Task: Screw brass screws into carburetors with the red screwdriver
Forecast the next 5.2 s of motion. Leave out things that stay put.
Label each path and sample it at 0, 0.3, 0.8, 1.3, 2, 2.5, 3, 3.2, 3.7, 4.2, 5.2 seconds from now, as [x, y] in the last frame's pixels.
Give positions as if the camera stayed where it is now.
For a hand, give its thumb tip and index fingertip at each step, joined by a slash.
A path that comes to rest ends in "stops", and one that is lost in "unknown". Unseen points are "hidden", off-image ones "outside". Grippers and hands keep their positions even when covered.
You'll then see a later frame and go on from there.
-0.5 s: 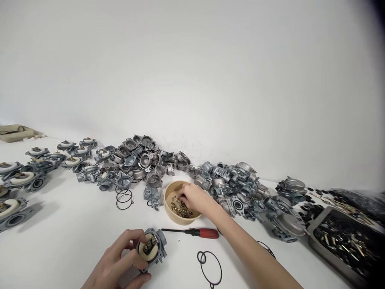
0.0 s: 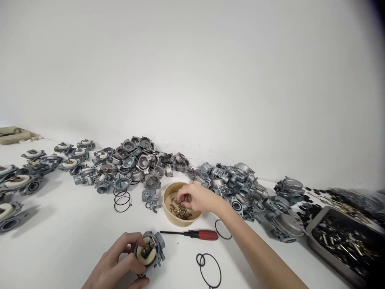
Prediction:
carburetor body with cream float: [150, 250] [150, 251] [150, 251] [150, 251] [150, 250] [149, 252] [149, 252] [149, 252] [149, 251] [149, 253] [144, 255]
left hand: [140, 270]/[138, 275] [140, 269]/[139, 274] [139, 268]/[138, 275] [140, 270]/[139, 276] [140, 271]/[139, 275] [139, 270]/[139, 274] [139, 270]/[140, 274] [139, 270]/[140, 274] [140, 270]/[140, 274] [139, 270]/[140, 273] [141, 277]/[144, 244]
right hand: [185, 204]/[177, 205] [187, 210]/[178, 215] [187, 213]/[178, 220] [187, 217]/[179, 222] [185, 218]/[184, 219] [184, 246]/[181, 248] [205, 239]/[197, 242] [201, 240]/[191, 237] [196, 238]/[191, 243] [188, 216]/[184, 224] [148, 188]/[156, 181]

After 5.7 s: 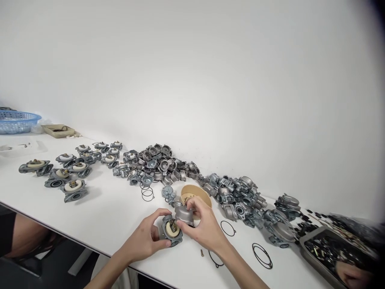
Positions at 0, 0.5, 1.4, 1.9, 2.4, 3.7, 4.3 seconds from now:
gray metal carburetor bowl cover: [185, 214] [187, 210] [173, 227] [174, 226] [174, 227] [172, 228] [172, 231]
brass screw: [202, 252] [202, 252] hidden hidden [200, 249] [182, 226] [182, 229]
left hand: [169, 243]/[170, 215] [168, 224]/[171, 221] [161, 222]/[167, 207] [170, 231]/[169, 209] [170, 238]/[169, 208] [171, 243]/[170, 207] [170, 245]/[172, 210]
right hand: [180, 219]/[188, 212] [183, 212]/[192, 210] [170, 241]/[171, 224] [203, 245]/[202, 252] [207, 247]/[201, 256] [182, 226]/[180, 228] [181, 231]/[180, 231]

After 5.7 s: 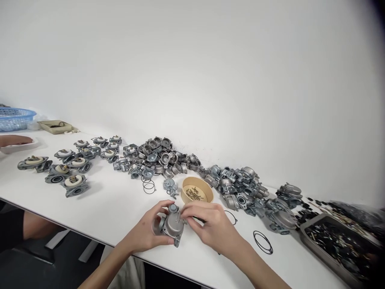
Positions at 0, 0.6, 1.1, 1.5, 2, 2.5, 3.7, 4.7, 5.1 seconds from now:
carburetor body with cream float: [171, 229] [160, 228] [163, 228] [165, 228] [168, 228] [169, 227] stops
gray metal carburetor bowl cover: [174, 223] [160, 225] [159, 218] [159, 216] [173, 225] stops
red-handled screwdriver: [206, 222] [206, 222] [206, 222] [206, 222] [206, 222] [208, 213] [202, 194] stops
left hand: [174, 241]/[173, 203] [174, 241]/[176, 206] [171, 239]/[175, 205] [171, 240]/[175, 204] [177, 252]/[175, 202] [174, 240]/[175, 208] [176, 235]/[174, 211] stops
right hand: [186, 216]/[179, 223] [174, 229]/[163, 234] [175, 235]/[162, 233] [174, 233]/[161, 232] [207, 210]/[204, 208] [219, 215]/[217, 218] [202, 186]/[192, 178] [199, 204]/[195, 187] [201, 201]/[192, 186]

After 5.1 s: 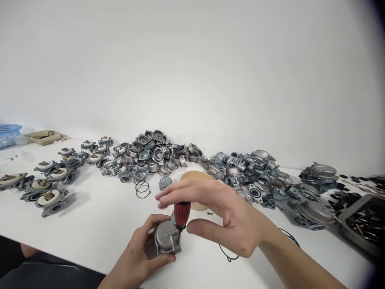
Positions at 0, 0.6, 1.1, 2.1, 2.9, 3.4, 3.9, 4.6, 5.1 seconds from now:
gray metal carburetor bowl cover: [167, 236] [167, 235] [167, 236] [171, 236] [174, 238] [176, 242] [176, 241] [176, 244] [177, 245]
red-handled screwdriver: [181, 222] [185, 224] [181, 219] [195, 224] [218, 214] [216, 217] [214, 217] [216, 224] [217, 224]
left hand: [172, 253]/[168, 219] [172, 255]/[169, 221] [172, 255]/[169, 222] [175, 257]/[172, 222] [168, 249]/[170, 226] [170, 251]/[172, 228] stops
right hand: [181, 227]/[160, 208] [185, 224]/[170, 210] [179, 220]/[168, 205] [201, 211]/[194, 207] [226, 212]/[222, 208] [223, 214]/[220, 214] [221, 217]/[218, 215] [224, 216]/[220, 220] [225, 213]/[222, 220]

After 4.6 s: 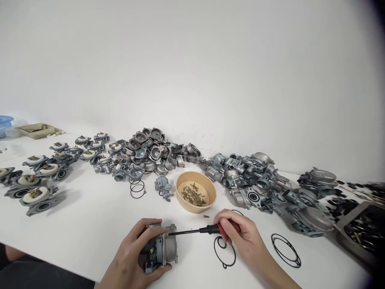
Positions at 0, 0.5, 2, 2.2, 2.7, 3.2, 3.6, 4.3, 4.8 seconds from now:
carburetor body with cream float: [153, 250] [154, 252] [152, 249] [151, 249] [151, 250] [152, 252] [150, 255] [153, 242] [147, 238]
gray metal carburetor bowl cover: [169, 248] [171, 249] [168, 247] [167, 247] [167, 247] [168, 250] [167, 254] [167, 240] [162, 234]
red-handled screwdriver: [212, 229] [214, 229] [211, 227] [210, 230] [210, 230] [213, 237] [214, 245] [211, 236] [195, 217]
left hand: [161, 257]/[165, 231] [161, 258]/[167, 233] [160, 256]/[166, 230] [160, 255]/[165, 229] [159, 255]/[165, 230] [159, 257]/[167, 233] [159, 264]/[167, 235] [157, 247]/[164, 230] [161, 244]/[159, 223]
right hand: [221, 220]/[217, 225] [223, 218]/[219, 224] [219, 225]/[214, 224] [219, 220]/[214, 226] [216, 227]/[213, 228] [217, 231]/[217, 242] [214, 245]/[217, 251] [214, 228]/[226, 250] [204, 222]/[201, 216]

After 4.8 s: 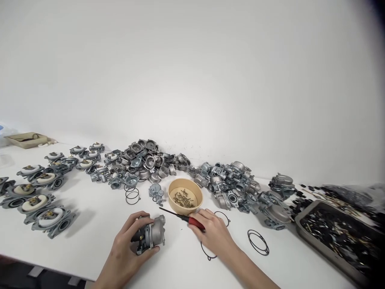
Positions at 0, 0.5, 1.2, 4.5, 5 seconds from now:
carburetor body with cream float: [144, 237] [158, 271] [315, 253] hidden hidden
gray metal carburetor bowl cover: [156, 232] [177, 269] [324, 249] hidden hidden
left hand: [156, 240]/[154, 223] [156, 283]/[167, 270] [144, 231]/[148, 221] [147, 233]/[153, 233] [147, 233]/[153, 233]
right hand: [193, 222]/[190, 217] outside/[175, 236] [300, 243]/[316, 238] unknown

